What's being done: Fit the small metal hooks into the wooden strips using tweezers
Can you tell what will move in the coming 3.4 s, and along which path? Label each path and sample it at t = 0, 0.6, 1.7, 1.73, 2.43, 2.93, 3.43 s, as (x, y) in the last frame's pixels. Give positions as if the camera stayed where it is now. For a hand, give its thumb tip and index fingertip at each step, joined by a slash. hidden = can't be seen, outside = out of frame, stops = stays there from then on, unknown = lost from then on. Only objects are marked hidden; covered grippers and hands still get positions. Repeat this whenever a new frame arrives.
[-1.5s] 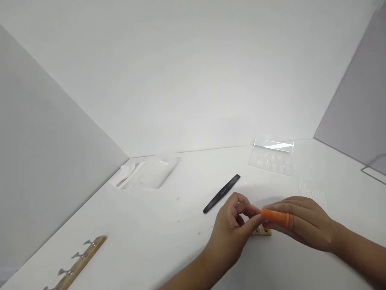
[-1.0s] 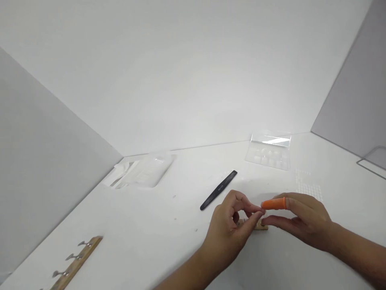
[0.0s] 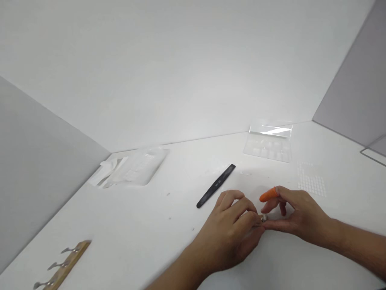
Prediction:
left hand: (259, 224)/(262, 225) (262, 222)/(266, 223) (258, 219)/(263, 229) (257, 219)/(262, 229) (258, 218)/(264, 228) (254, 213)/(260, 225) (259, 215)/(263, 224)
right hand: (262, 226)/(262, 202) (264, 235)/(266, 217) (264, 226)/(266, 216) (264, 225)/(266, 215) (265, 227)/(266, 216) (264, 228)/(260, 210) (262, 228)/(262, 211)

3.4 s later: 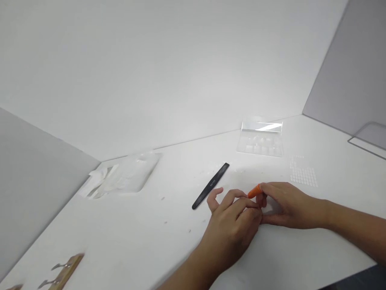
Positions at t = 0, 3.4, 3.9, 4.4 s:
left hand: (253, 210)/(258, 218) (228, 195)/(235, 189) (228, 197)/(235, 193) (232, 209)/(252, 208)

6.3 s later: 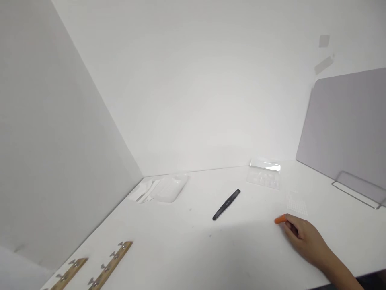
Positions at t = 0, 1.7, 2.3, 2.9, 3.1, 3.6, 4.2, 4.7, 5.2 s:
wooden strip with metal pegs: (66, 277) hidden (121, 234) (261, 203) (259, 213) (258, 213) (256, 211) stops
right hand: (282, 222)/(278, 226) (283, 223)/(278, 226) (284, 224)/(280, 226) (288, 217)/(283, 220) (287, 214)/(293, 222) (261, 192)/(269, 196) (262, 210)/(261, 205) stops

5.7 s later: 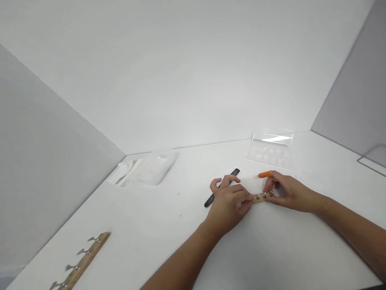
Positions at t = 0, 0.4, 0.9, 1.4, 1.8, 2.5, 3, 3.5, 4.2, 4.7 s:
left hand: (249, 198)/(251, 203) (250, 197)/(252, 200) (248, 197)/(249, 194) (248, 198)/(249, 196) (245, 198)/(248, 197) (250, 198)/(247, 191) (229, 179)/(229, 176) (223, 179)/(220, 181) (223, 177)/(220, 175) (224, 177)/(222, 174)
right hand: (265, 200)/(265, 193) (265, 199)/(264, 191) (265, 199)/(263, 189) (265, 199)/(259, 184) (265, 198)/(260, 186) (278, 169)/(275, 167) (299, 166)/(289, 151) (282, 162)/(280, 155) (249, 153)/(252, 150) (256, 155)/(251, 151)

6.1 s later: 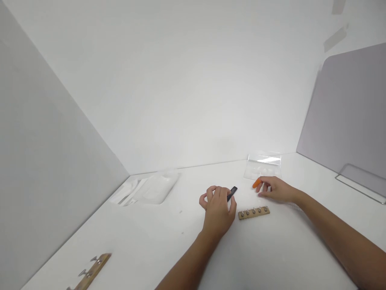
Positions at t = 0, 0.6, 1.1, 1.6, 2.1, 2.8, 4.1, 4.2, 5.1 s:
left hand: (228, 198)/(230, 196) (231, 198)/(232, 197) (244, 198)/(249, 196) (243, 197)/(244, 199) (242, 198)/(244, 200) (241, 199)/(244, 203) (231, 194)/(235, 196) (229, 193)/(234, 195) (222, 197)/(223, 197)
right hand: (259, 195)/(255, 190) (256, 196)/(253, 193) (246, 195)/(249, 191) (248, 197)/(247, 189) (247, 200)/(246, 191) (248, 202)/(246, 192) (253, 185)/(252, 188) (254, 184)/(253, 187) (265, 172)/(263, 173)

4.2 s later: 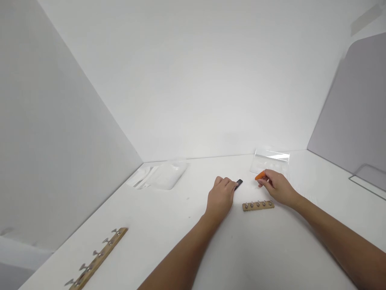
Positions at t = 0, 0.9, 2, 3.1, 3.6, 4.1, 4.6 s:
black nail file: (232, 189) (228, 189) (244, 186) (247, 186) (248, 187) (248, 185) (243, 185)
left hand: (234, 185)/(239, 187) (227, 188)/(227, 188) (242, 189)/(249, 179) (242, 191)/(249, 180) (242, 191)/(250, 180) (246, 190)/(250, 181) (242, 188)/(245, 185)
right hand: (259, 178)/(258, 181) (271, 167)/(270, 168) (256, 180)/(262, 188) (256, 181)/(257, 189) (254, 182)/(255, 190) (257, 180)/(261, 191) (252, 179)/(257, 189)

